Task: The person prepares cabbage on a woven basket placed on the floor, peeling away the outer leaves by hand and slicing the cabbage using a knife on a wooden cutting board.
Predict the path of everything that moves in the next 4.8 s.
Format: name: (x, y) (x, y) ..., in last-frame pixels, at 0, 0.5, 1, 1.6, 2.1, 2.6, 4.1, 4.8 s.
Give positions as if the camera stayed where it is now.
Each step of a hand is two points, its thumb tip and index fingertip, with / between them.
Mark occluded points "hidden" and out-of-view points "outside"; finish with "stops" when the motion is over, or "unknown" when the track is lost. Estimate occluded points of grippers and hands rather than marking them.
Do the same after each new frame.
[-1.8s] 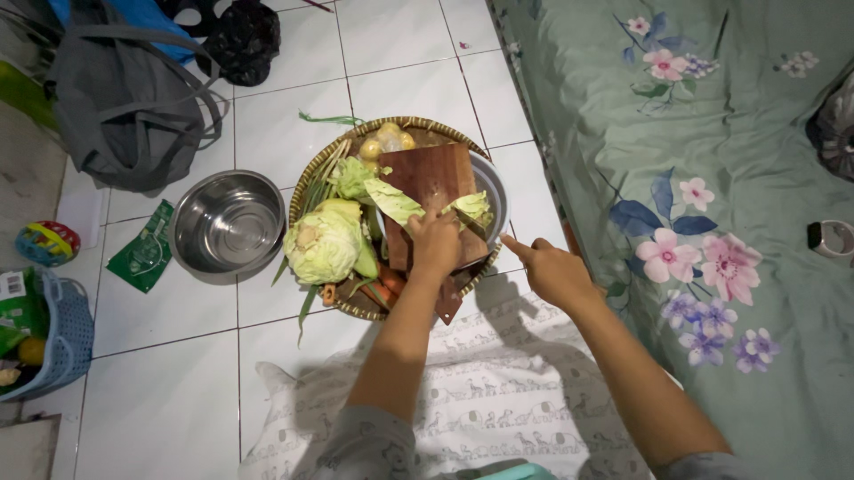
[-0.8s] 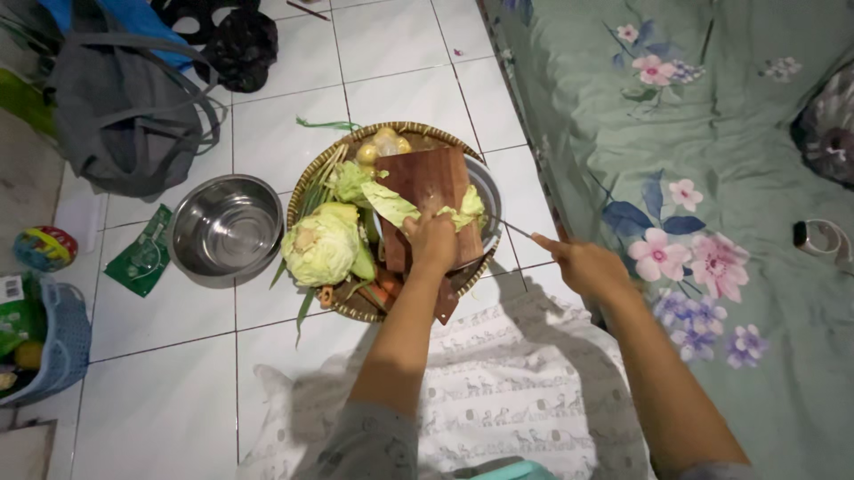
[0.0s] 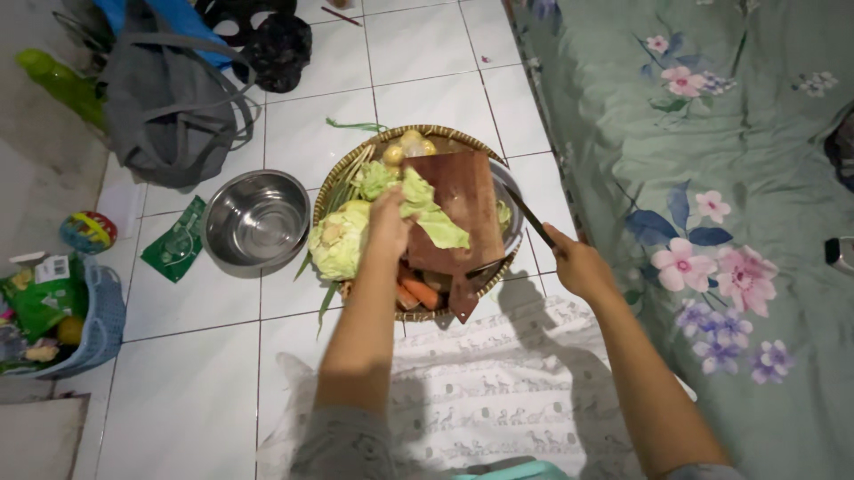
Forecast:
large kitchen knife with wooden handle: (536, 224) (515, 225) (517, 230) (526, 224) (514, 228) (505, 228) (444, 216) (524, 210)
long cabbage leaf: (438, 227) (432, 219) (452, 213) (464, 211) (458, 221) (459, 222) (457, 240) (452, 236)
small torn cabbage leaf piece: (415, 191) (371, 182) stops
left hand: (400, 193)/(402, 183) (403, 222)/(415, 195) (441, 209)/(454, 201) (443, 206)/(451, 193) (419, 217)/(423, 203) (442, 235)/(428, 203) (451, 237)/(446, 226) (449, 207)/(460, 202)
right hand: (557, 248)/(546, 224) (536, 256)/(529, 231) (535, 256)/(526, 230) (540, 250)/(536, 221) (530, 257)/(525, 229) (520, 258)/(515, 229) (469, 241)/(453, 222) (563, 242)/(542, 212)

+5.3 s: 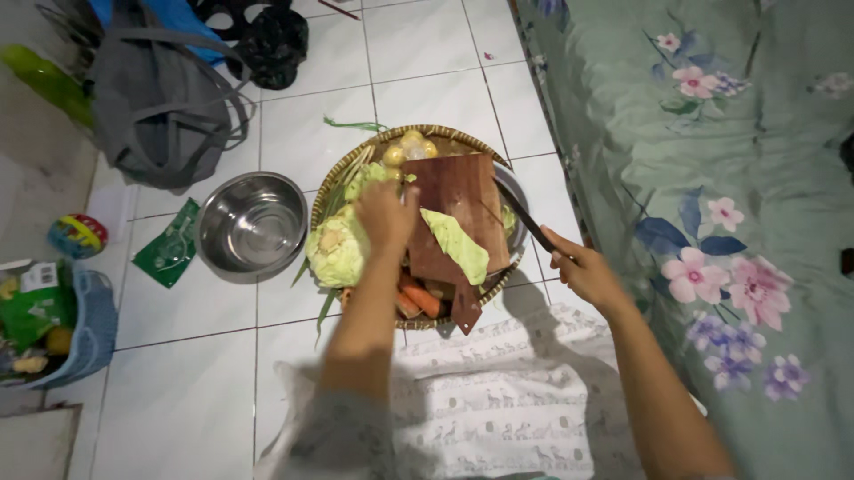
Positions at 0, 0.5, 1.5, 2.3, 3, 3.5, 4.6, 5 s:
large kitchen knife with wooden handle: (532, 227) (521, 236) (488, 243) (480, 253) (499, 249) (471, 256) (485, 253) (473, 251)
left hand: (416, 191)/(395, 184) (464, 232)/(465, 220) (464, 240)/(463, 231) (457, 256)/(452, 239) (451, 250)/(455, 243) (452, 257)/(453, 251) (464, 259)/(462, 253) (461, 263)/(459, 262)
right hand: (555, 258)/(546, 229) (552, 271)/(532, 238) (519, 262)/(499, 245) (517, 288)/(494, 260) (529, 279)/(511, 250) (503, 290)/(482, 257) (518, 285)/(501, 261) (499, 277)/(480, 246)

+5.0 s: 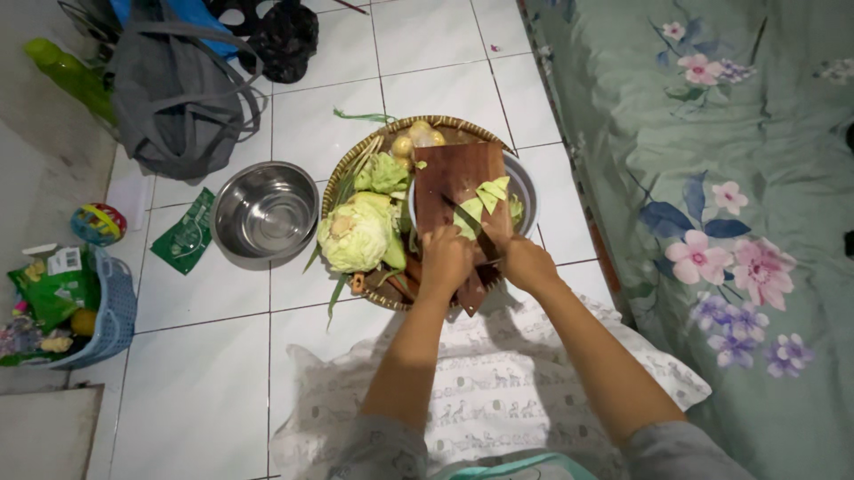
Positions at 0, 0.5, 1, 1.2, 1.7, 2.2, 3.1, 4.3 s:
large kitchen knife with wooden handle: (480, 233) (500, 236) (527, 224) (502, 226) (487, 232) (524, 243) (536, 225) (459, 215)
pale green cabbage head: (355, 236) (355, 236) (355, 236) (355, 236) (355, 236) (355, 236) (355, 236) (381, 224)
left hand: (469, 245)/(467, 244) (465, 249)/(461, 234) (477, 246)/(478, 225) (470, 246)/(468, 228) (468, 247)/(468, 230) (470, 251)/(468, 231) (423, 242)/(425, 233) (362, 211)/(342, 226)
right hand: (506, 258)/(487, 229) (525, 257)/(511, 234) (539, 251)/(535, 225) (527, 254)/(513, 229) (518, 255)/(506, 246) (552, 263)/(534, 238) (545, 243)/(542, 223) (457, 234)/(458, 227)

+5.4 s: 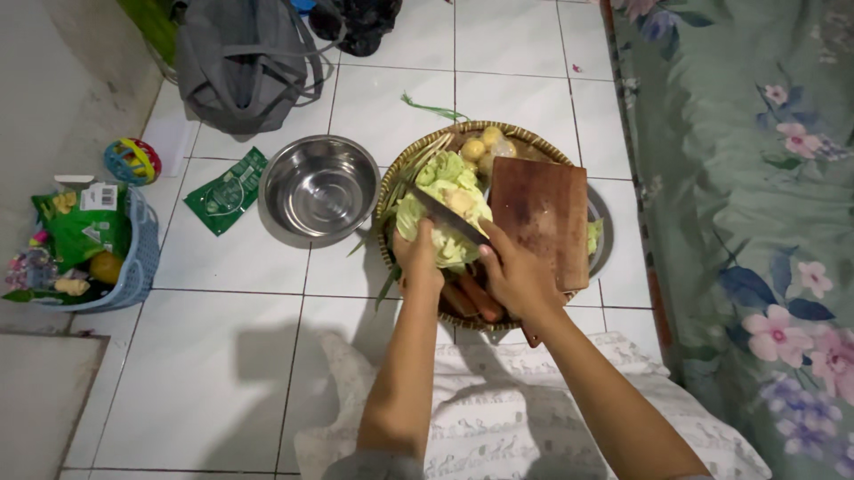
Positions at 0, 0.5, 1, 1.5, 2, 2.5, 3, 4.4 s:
large kitchen knife with wooden handle: (460, 224) (443, 227) (445, 215) (439, 201) (436, 199) (430, 190) (429, 185) (428, 170)
pale green cabbage head: (444, 221) (444, 218) (448, 219) (442, 223) (439, 223) (435, 222) (435, 217) (431, 207)
left hand: (428, 217)/(414, 210) (419, 223)/(405, 214) (429, 219)/(414, 213) (434, 219)/(407, 218) (431, 218)/(406, 219) (432, 217)/(406, 217) (432, 216)/(409, 211) (435, 212)/(410, 188)
right hand: (484, 250)/(483, 219) (471, 250)/(463, 221) (472, 238)/(471, 204) (465, 227)/(471, 209) (462, 218)/(465, 196) (466, 212)/(468, 189) (471, 208)/(471, 179) (471, 203)/(470, 174)

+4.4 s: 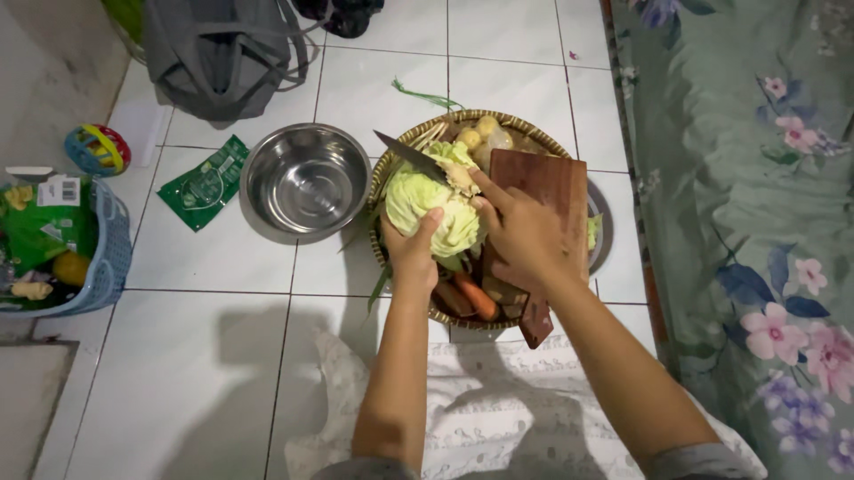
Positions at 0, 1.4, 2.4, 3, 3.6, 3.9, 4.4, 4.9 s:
large kitchen knife with wooden handle: (430, 167) (433, 156) (474, 154) (537, 144) (524, 114) (540, 115) (528, 116) (531, 127)
pale green cabbage head: (432, 207) (427, 203) (400, 197) (444, 206) (441, 196) (467, 202) (462, 202) (457, 202)
left hand: (437, 212)/(409, 186) (435, 212)/(394, 190) (383, 210)/(361, 188) (393, 222)/(411, 191) (405, 207)/(458, 200) (426, 205)/(485, 218) (424, 212)/(479, 222) (416, 209)/(455, 202)
right hand: (477, 204)/(475, 172) (471, 193)/(470, 166) (491, 167)/(483, 201) (514, 186)/(501, 198) (481, 206)/(498, 160) (503, 194)/(516, 159) (494, 206)/(508, 152) (485, 201)/(510, 153)

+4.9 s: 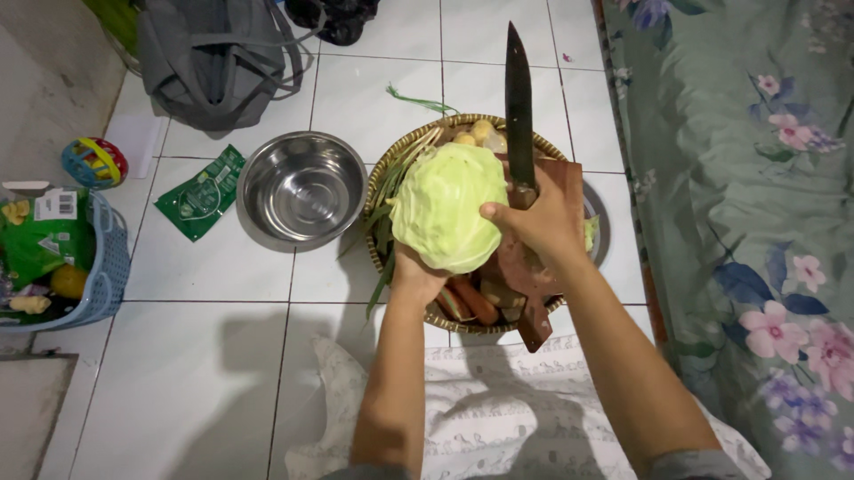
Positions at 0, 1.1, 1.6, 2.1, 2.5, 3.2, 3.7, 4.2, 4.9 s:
large kitchen knife with wooden handle: (520, 133) (519, 152) (525, 157) (453, 187) (435, 203) (431, 194) (435, 203) (436, 199) (451, 181)
pale green cabbage head: (450, 208) (445, 195) (446, 201) (432, 208) (428, 212) (428, 208) (421, 224) (425, 223) (433, 222)
left hand: (410, 216)/(448, 208) (413, 215)/(405, 193) (432, 222)/(416, 194) (427, 217)/(391, 193) (423, 216)/(390, 196) (424, 217)/(393, 200) (422, 217)/(386, 216) (426, 216)/(391, 216) (433, 215)/(397, 216)
right hand: (477, 207)/(501, 159) (489, 208)/(502, 204) (503, 211)/(508, 206) (481, 235)/(488, 218) (471, 246)/(473, 227) (466, 235)/(466, 216) (459, 226)/(453, 191) (469, 239)/(471, 203) (483, 222)/(475, 208)

